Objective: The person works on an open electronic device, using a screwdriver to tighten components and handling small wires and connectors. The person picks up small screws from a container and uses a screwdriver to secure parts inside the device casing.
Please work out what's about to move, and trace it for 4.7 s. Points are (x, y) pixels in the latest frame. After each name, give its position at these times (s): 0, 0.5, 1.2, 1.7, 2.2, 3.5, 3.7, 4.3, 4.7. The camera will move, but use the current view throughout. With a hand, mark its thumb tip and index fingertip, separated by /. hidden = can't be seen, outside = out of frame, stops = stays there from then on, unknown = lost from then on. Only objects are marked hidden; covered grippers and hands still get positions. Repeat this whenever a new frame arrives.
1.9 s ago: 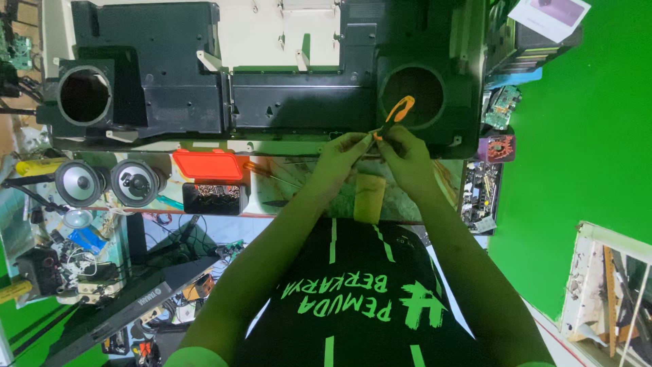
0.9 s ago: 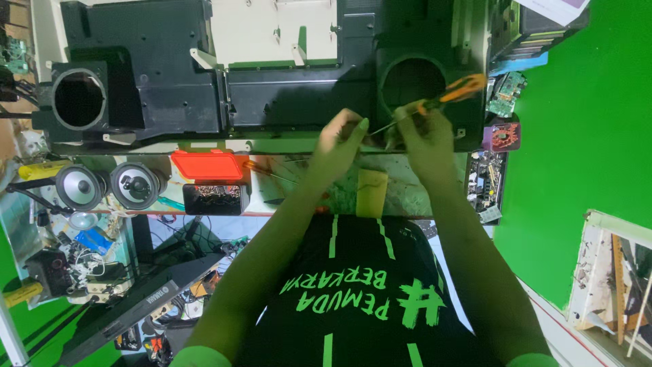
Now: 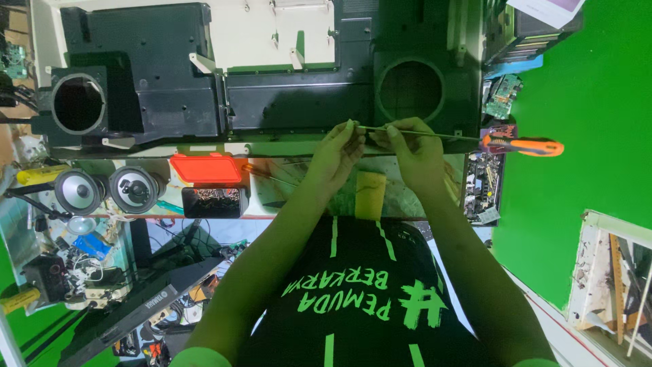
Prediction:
long screwdriver with orange and black handle: (486, 143) (491, 142) (495, 149) (501, 149) (495, 159) (448, 156) (447, 155) (443, 156) (441, 157)
left hand: (347, 124)/(354, 125) (354, 129)/(363, 124) (360, 128)/(370, 128) (362, 128)/(372, 130) (357, 136)/(359, 132) (350, 138)/(354, 134) stops
right hand: (390, 130)/(388, 128) (395, 130)/(392, 128) (398, 132)/(398, 132) (406, 132)/(404, 131) (409, 141)/(409, 138) (392, 146)/(396, 143) stops

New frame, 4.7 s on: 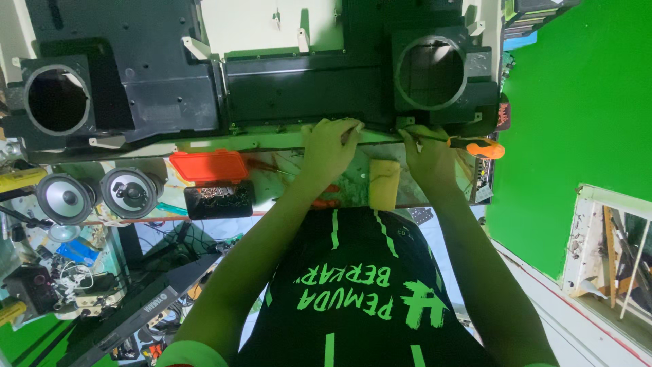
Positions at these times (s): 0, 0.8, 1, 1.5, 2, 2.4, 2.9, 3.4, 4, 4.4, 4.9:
long screwdriver with orange and black handle: (456, 143) (440, 137) (438, 141) (427, 137) (429, 140) (425, 142) (424, 148) (429, 144) (433, 150) (432, 151) (424, 151)
left hand: (361, 130)/(362, 125) (414, 161)/(416, 129) (433, 157)/(440, 128) (423, 148)/(430, 125) (419, 143)/(420, 125) (413, 151)/(419, 128) (412, 153)/(426, 141) (422, 153)/(424, 128) (429, 159)/(427, 144) (426, 157)/(433, 144) (418, 161)/(414, 145)
right hand: (407, 134)/(407, 129) (403, 153)/(408, 142) (404, 152)/(409, 143) (423, 144)/(422, 126) (439, 148)/(438, 128) (435, 156)/(440, 133) (441, 154)/(427, 134) (431, 155)/(434, 134) (437, 158)/(433, 141) (433, 159)/(432, 137) (437, 160)/(428, 141)

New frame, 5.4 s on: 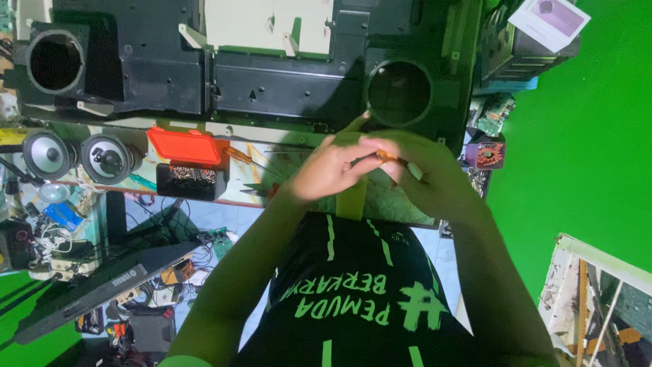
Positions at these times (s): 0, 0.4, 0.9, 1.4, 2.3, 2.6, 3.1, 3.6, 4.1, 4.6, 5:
long screwdriver with orange and black handle: (384, 155) (388, 154) (377, 153) (381, 149) (387, 153) (387, 151) (380, 139) (390, 138) (390, 137) (389, 143) (385, 134)
left hand: (373, 168)/(383, 149) (376, 167)/(383, 155) (371, 158)/(380, 146) (381, 155)/(385, 149) (383, 157)/(394, 149) (383, 157)/(391, 143) (376, 152)/(374, 134) (378, 149)/(382, 139) (380, 145)/(395, 126) (380, 146)/(395, 127) (376, 143)/(384, 132)
right hand: (383, 166)/(368, 139) (389, 160)/(381, 152) (379, 161)/(361, 143) (380, 151)/(380, 138) (383, 152)/(387, 139) (395, 159)/(378, 139) (383, 147)/(369, 134) (386, 144)/(383, 128) (388, 141)/(388, 123) (384, 145)/(386, 125) (386, 142)/(385, 118)

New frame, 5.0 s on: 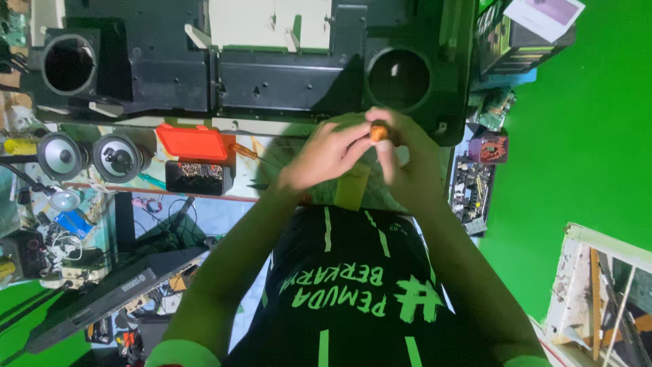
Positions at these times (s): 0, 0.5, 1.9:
long screwdriver with orange and black handle: (379, 133) (316, 104) (189, 219)
left hand: (371, 142)/(379, 131) (307, 102)/(314, 92) (200, 211)/(207, 222)
right hand: (380, 139)/(378, 116) (387, 139)/(381, 125) (255, 206)/(259, 201)

